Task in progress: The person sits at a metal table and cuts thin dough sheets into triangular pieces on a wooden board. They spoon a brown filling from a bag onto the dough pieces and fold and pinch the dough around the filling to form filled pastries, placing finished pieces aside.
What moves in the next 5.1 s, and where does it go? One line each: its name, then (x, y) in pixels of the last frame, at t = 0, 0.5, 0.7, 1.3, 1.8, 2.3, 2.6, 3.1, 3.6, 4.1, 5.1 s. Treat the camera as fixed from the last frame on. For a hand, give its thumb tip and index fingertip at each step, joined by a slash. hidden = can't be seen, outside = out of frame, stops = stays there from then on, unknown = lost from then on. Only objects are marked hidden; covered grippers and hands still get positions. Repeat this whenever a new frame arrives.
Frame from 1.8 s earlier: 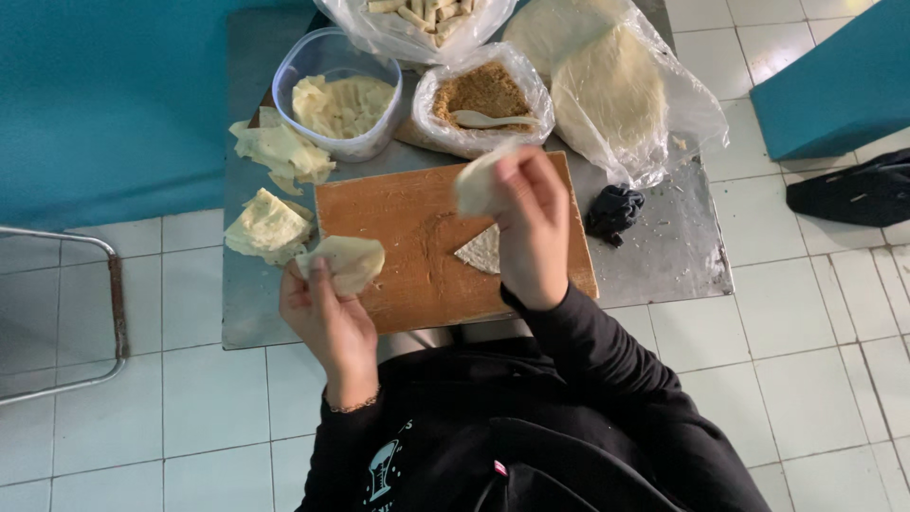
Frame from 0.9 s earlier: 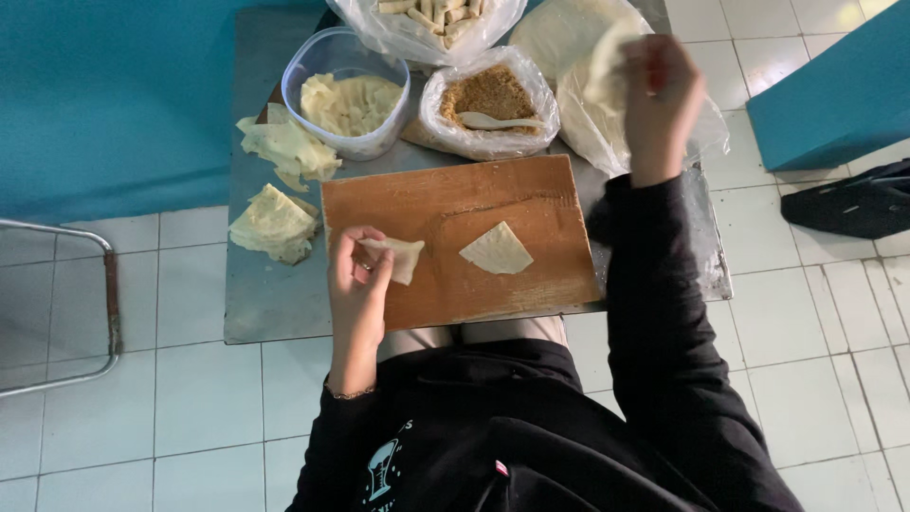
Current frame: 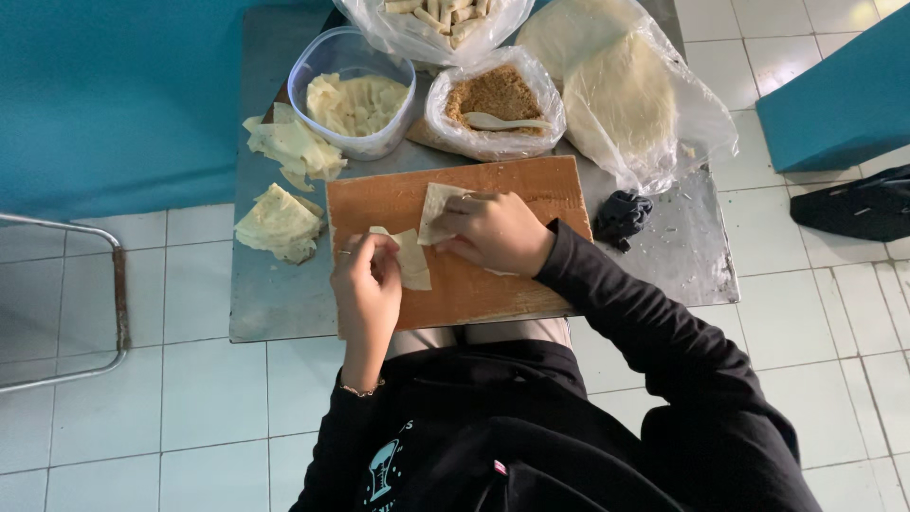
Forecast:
white plastic spoon: (500, 124) (500, 124) (500, 124) (500, 124) (497, 121) (505, 100) (505, 98) (517, 103) (522, 110) (493, 175) (470, 209)
triangular dough piece: (405, 257) (403, 255) (401, 256) (381, 254) (398, 257) (416, 268) (381, 267) stops
left hand: (386, 253)/(391, 250) (390, 270)/(387, 260) (383, 272)/(382, 267) (427, 283)/(419, 272) (444, 273)/(434, 265) (428, 250)/(405, 241) (438, 237)/(423, 224) (441, 233)/(427, 223) (429, 236)/(442, 207) (413, 238)/(404, 207) (424, 241)/(418, 221)
right hand: (450, 236)/(437, 225) (469, 228)/(464, 213) (473, 211)/(472, 183) (507, 158)/(512, 153) (534, 115)/(539, 113) (537, 107)/(542, 108) (519, 106)/(517, 106) (557, 102)/(554, 100) (569, 111)/(563, 111) (540, 167)/(533, 162) (523, 208)/(509, 201)

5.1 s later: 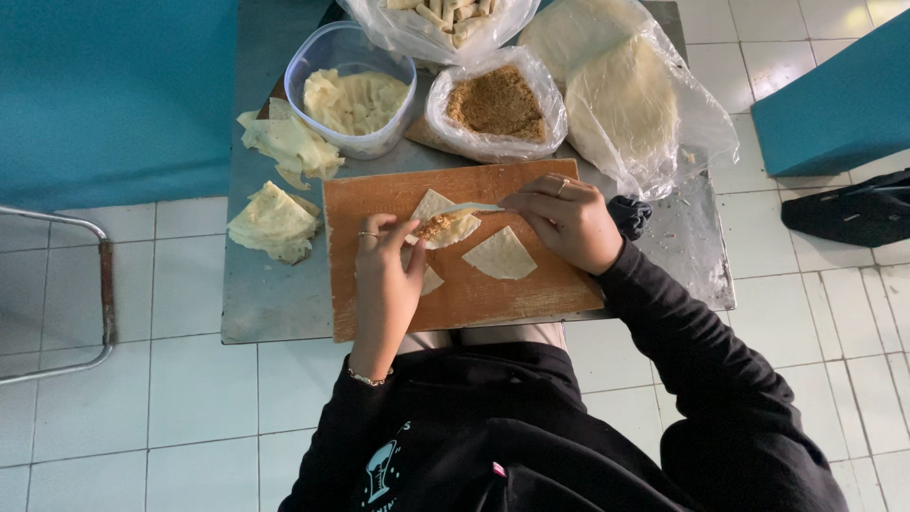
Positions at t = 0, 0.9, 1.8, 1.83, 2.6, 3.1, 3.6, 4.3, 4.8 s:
white plastic spoon: (469, 210) (476, 208) (503, 109) (501, 110) (529, 118) (534, 112) (529, 166) (517, 253) (520, 258)
triangular dough piece: (500, 255) (500, 255) (500, 255) (500, 255) (498, 256) (494, 260) (487, 262) stops
left hand: (421, 242)/(415, 221) (428, 248)/(425, 221) (478, 257)/(456, 246) (479, 257)/(458, 246) (470, 265)/(474, 248) (470, 274)/(468, 256) (459, 275)/(462, 265) (464, 283)/(478, 253) (465, 291)/(480, 264)
right hand: (522, 210)/(508, 203) (523, 201)/(520, 193) (529, 115)/(523, 110) (528, 115)/(523, 110) (577, 118)/(570, 114) (581, 113)/(572, 111) (585, 158)/(575, 157) (567, 252)/(559, 246) (571, 258)/(563, 251)

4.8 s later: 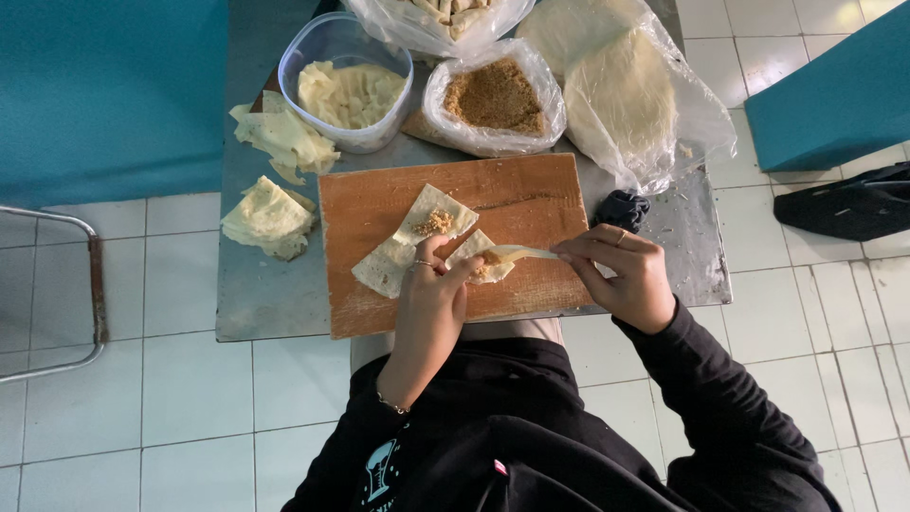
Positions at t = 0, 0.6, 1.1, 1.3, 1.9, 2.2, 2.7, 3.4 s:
white plastic spoon: (518, 253) (513, 253) (522, 228) (530, 151) (510, 110) (525, 121) (447, 250) (433, 265)
triangular dough piece: (382, 267) (382, 267) (382, 267) (382, 267) (382, 267) (397, 272) (382, 282) (369, 282)
left hand: (462, 287)/(477, 260) (483, 277)/(463, 231) (481, 272)/(460, 233) (454, 263)/(447, 246) (366, 272)/(344, 258) (374, 280)/(365, 275) (367, 285)/(353, 277) (362, 283)/(353, 272)
right hand: (569, 253)/(560, 246) (572, 264)/(558, 254) (580, 224)/(573, 217) (581, 152)/(576, 147) (557, 108)/(553, 102) (581, 125)/(572, 122) (494, 240)/(487, 233) (478, 263)/(467, 255)

